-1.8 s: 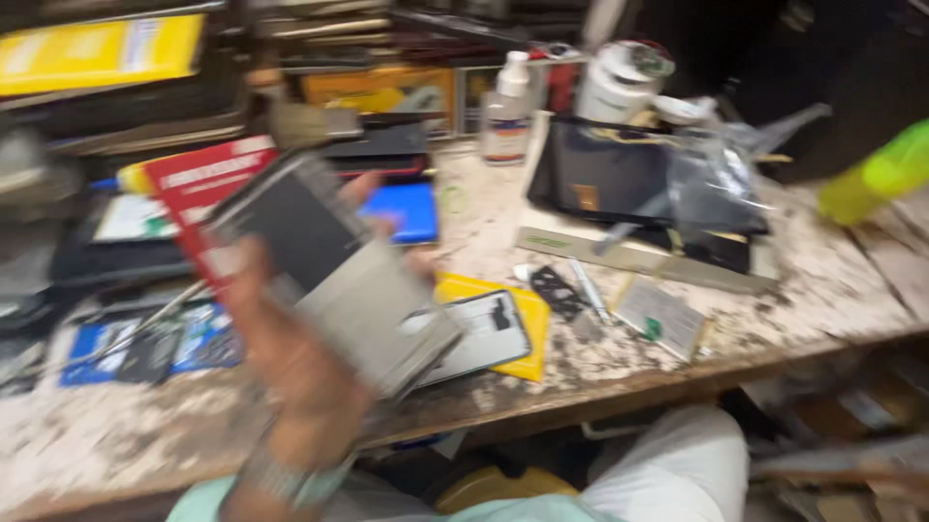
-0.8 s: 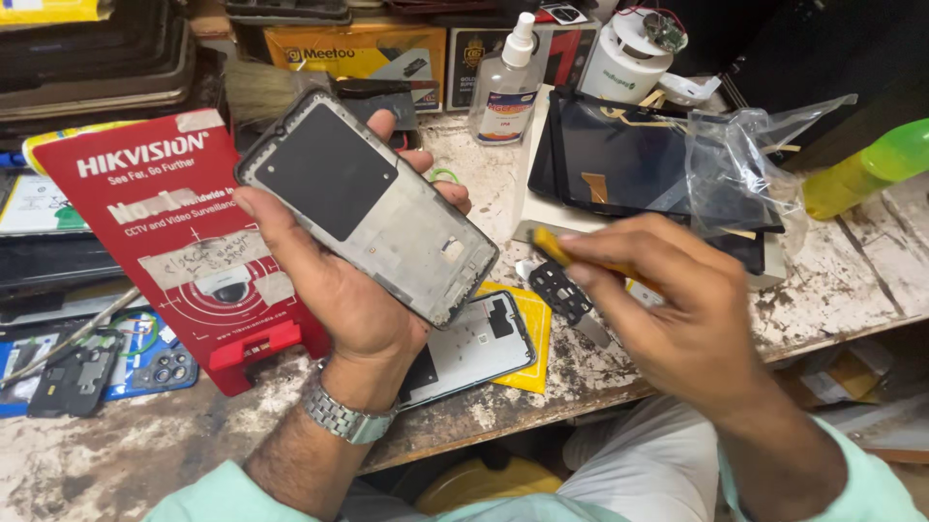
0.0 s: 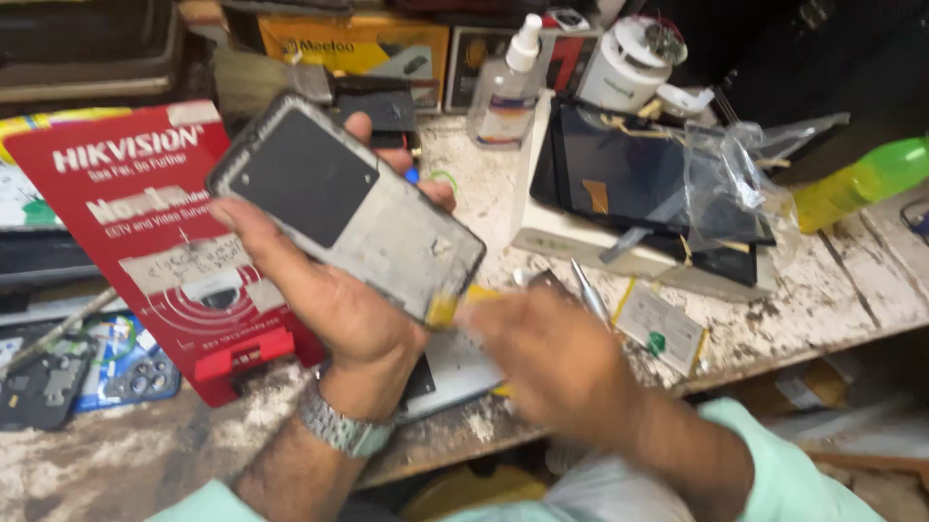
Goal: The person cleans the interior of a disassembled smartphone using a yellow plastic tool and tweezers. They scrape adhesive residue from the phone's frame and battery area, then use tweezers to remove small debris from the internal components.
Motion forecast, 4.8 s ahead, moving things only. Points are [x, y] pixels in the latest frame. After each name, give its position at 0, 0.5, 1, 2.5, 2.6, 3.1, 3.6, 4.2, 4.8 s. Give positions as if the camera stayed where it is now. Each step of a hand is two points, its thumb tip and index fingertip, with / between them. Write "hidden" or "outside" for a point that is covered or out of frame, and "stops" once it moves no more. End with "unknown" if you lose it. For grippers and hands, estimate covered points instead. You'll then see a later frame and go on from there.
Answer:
grey smartphone frame with black patch: [348, 212] [353, 202] [348, 194] [391, 220] [401, 222] [419, 249] [377, 220] [378, 239] [355, 225]
yellow toothbrush: [491, 300] [473, 278] [468, 281] [453, 204] [469, 218] [428, 125] [458, 223] [408, 157] [466, 274]
left hand: [213, 219]/[313, 120] [222, 213]/[330, 129] [216, 205]/[328, 123] [292, 190]/[394, 137] [294, 194]/[395, 142] [324, 235]/[352, 174] [331, 219]/[303, 172] [345, 248]/[285, 190] [263, 215]/[345, 163]
right hand: [512, 321]/[488, 294] [503, 313]/[486, 290] [501, 310]/[482, 285] [466, 230]/[458, 189] [473, 241]/[464, 200] [457, 207]/[452, 173] [463, 249]/[456, 213] [448, 236]/[438, 188] [496, 318]/[482, 285]

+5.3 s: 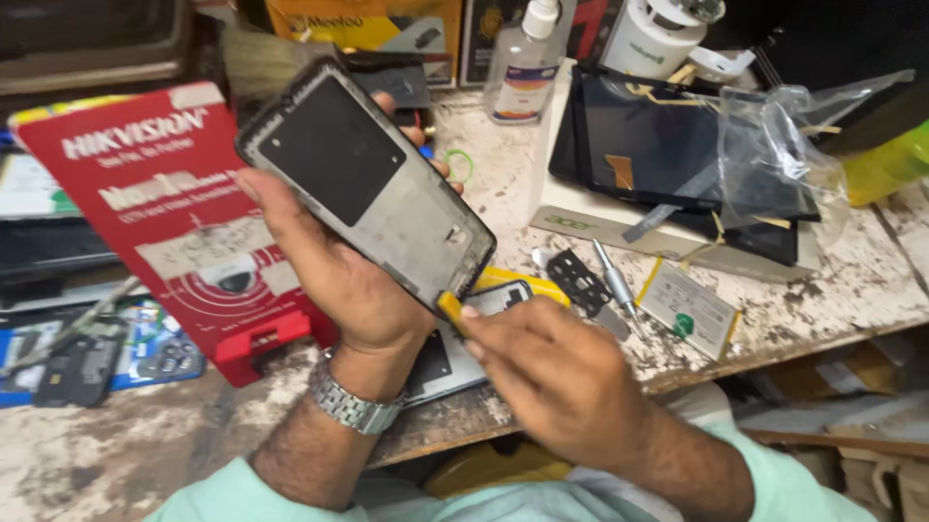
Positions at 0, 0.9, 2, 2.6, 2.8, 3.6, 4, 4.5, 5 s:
grey smartphone frame with black patch: [369, 188] [435, 186] [417, 221] [458, 205] [440, 201] [427, 202] [411, 200] [397, 208] [372, 175]
yellow toothbrush: [460, 318] [393, 214] [366, 144] [434, 242] [399, 234] [411, 270] [362, 217] [417, 310] [322, 196]
left hand: [246, 185]/[352, 108] [349, 185]/[466, 153] [339, 202]/[439, 174] [357, 181]/[468, 157] [334, 174]/[454, 145] [310, 161]/[469, 148] [314, 171]/[440, 146] [280, 169]/[418, 147] [267, 177]/[385, 140]
right hand: [486, 355]/[474, 315] [447, 279]/[437, 225] [404, 218]/[379, 152] [451, 265]/[440, 209] [449, 284]/[436, 227] [436, 313]/[417, 262] [409, 273]/[386, 216] [410, 325]/[387, 274] [373, 277]/[351, 223]

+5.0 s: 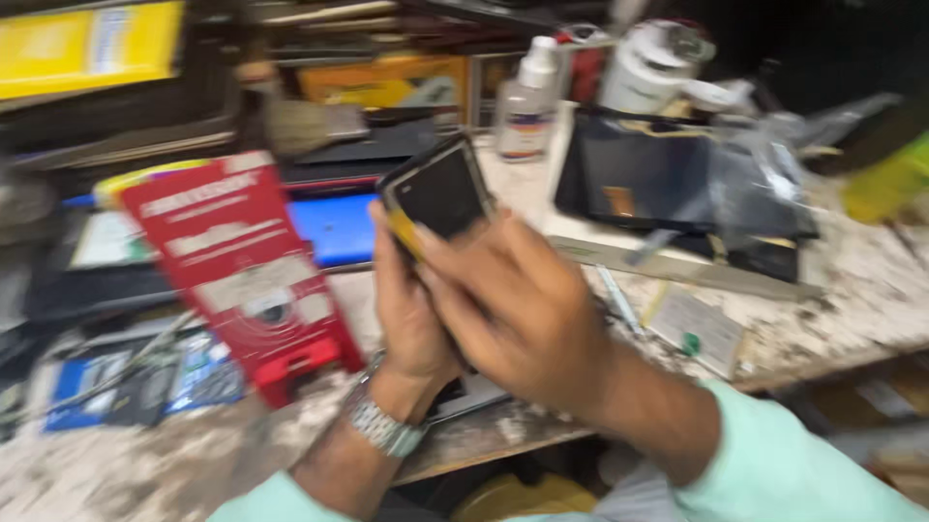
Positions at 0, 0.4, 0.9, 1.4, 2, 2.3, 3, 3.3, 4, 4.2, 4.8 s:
grey smartphone frame with black patch: [450, 222] [438, 221] [478, 252] [478, 255] [474, 241] [495, 249] [365, 313] outside outside outside outside
yellow toothbrush: [411, 239] [402, 231] [567, 327] [555, 343] [629, 267] [613, 250] [506, 254] stops
left hand: [367, 223]/[462, 193] [360, 226]/[453, 205] [381, 205]/[492, 170] [372, 206]/[490, 155] [385, 225]/[480, 184] [439, 243]/[486, 207] [269, 322]/[396, 189] outside outside outside outside
right hand: [450, 308]/[438, 263] [450, 309]/[439, 268] [597, 346]/[595, 310] [593, 360]/[589, 319] [599, 265]/[596, 235] [605, 246]/[604, 230] [653, 281]/[652, 261] [623, 238]/[620, 213] [598, 236]/[593, 216] [603, 241]/[600, 216] [600, 246]/[597, 224]

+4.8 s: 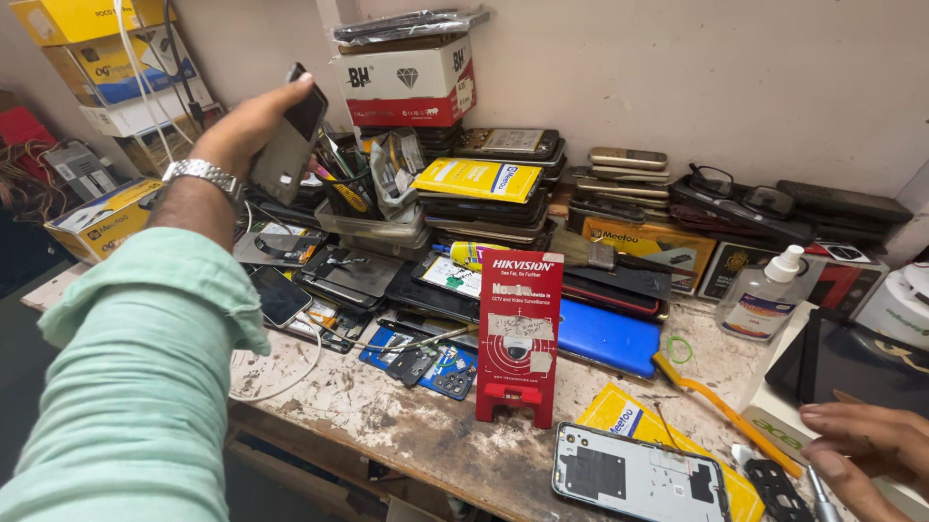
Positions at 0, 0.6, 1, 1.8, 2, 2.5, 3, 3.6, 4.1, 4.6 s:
grey smartphone frame with black patch: [289, 138] [299, 156] [298, 170] [308, 155] [299, 126] [334, 160] [346, 147] [474, 297] outside outside
black tweezers: hidden hidden hidden hidden hidden hidden hidden [586, 285] outside outside
left hand: [306, 82]/[312, 118] [330, 98]/[327, 131] [342, 110]/[338, 133] [365, 111]/[343, 113] [350, 86]/[327, 113] [377, 106]/[365, 134] [387, 92]/[369, 125] [441, 251]/[494, 276] [610, 461]/[703, 512] [621, 494]/outside
right hand: [819, 452]/[820, 427] [817, 460]/[814, 440] [809, 465]/[806, 440] [817, 468]/[812, 441] [822, 467]/[821, 443] [820, 470]/[815, 445] [824, 474]/[824, 444] [799, 518]/[784, 472] outside outside

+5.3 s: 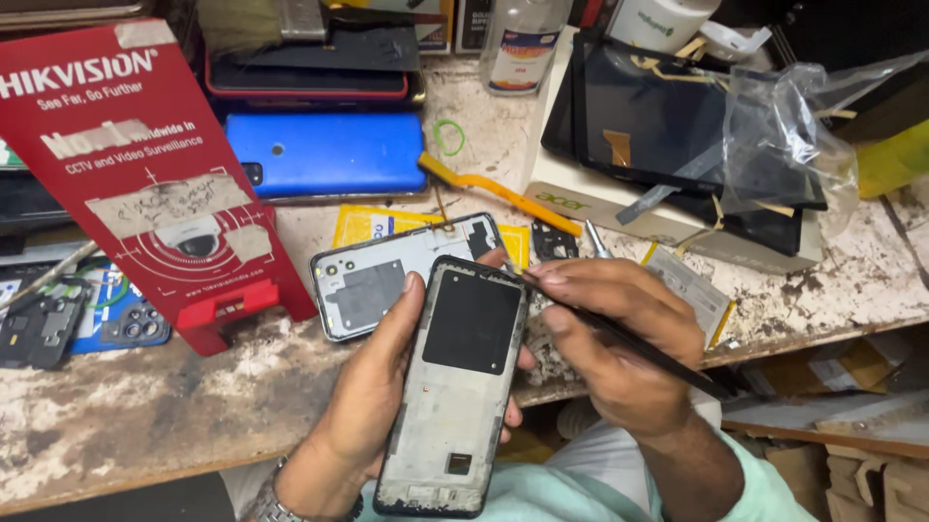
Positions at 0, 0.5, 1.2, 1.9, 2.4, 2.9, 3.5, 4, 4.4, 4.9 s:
grey smartphone frame with black patch: [453, 389] [439, 369] [448, 372] [446, 369] [448, 370] [449, 372] [452, 383] [461, 389] [446, 391] [482, 377]
black tweezers: [621, 335] [569, 310] [560, 299] [556, 298] [558, 297] [553, 291] [563, 268] [557, 267] [600, 276] [600, 351]
left hand: [404, 275]/[499, 257] [387, 262]/[480, 238] [394, 274]/[490, 267] [393, 272]/[502, 297] [394, 272]/[502, 320] [394, 274]/[501, 334] [405, 279]/[504, 315] [413, 285]/[508, 320] [408, 280]/[505, 299] [497, 440]/[470, 299]
right hand: [549, 310]/[555, 287] [491, 279]/[493, 264] [484, 279]/[485, 261] [486, 282]/[486, 265] [483, 277]/[484, 260] [482, 272]/[477, 260] [488, 273]/[481, 263] [487, 268]/[479, 253] [528, 268]/[526, 241] [540, 312]/[545, 286]

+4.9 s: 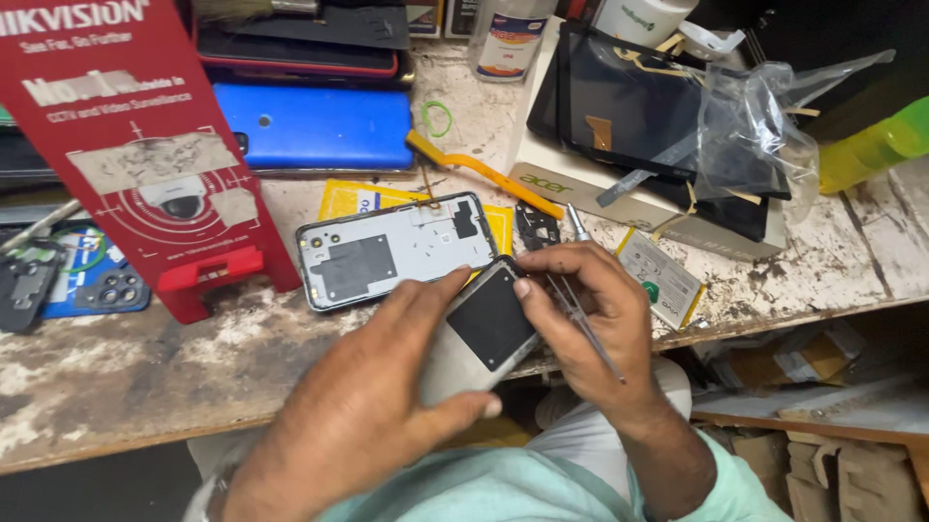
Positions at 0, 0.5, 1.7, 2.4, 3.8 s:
grey smartphone frame with black patch: [467, 348] [479, 328] stops
black tweezers: [581, 322] [571, 311] [576, 298] [580, 292] [587, 286]
left hand: [481, 407]/[456, 273] [483, 387]/[453, 264] stops

